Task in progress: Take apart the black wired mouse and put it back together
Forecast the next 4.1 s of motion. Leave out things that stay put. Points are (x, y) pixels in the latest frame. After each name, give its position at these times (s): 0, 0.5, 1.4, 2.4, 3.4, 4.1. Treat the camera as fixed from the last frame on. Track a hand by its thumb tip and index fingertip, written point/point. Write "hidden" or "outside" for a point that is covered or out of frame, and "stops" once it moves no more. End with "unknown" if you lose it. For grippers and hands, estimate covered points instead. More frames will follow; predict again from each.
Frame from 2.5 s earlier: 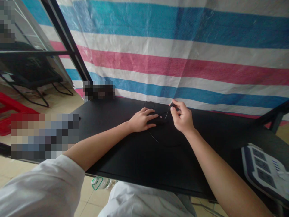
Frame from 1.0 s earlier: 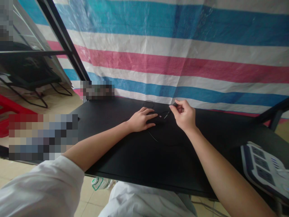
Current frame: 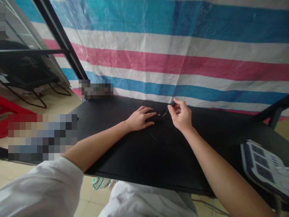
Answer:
right hand: (169, 106)/(171, 100) (168, 105)/(170, 100) (169, 104)/(172, 100) (169, 104)/(173, 101) (168, 103)/(173, 103) (170, 103)/(178, 101)

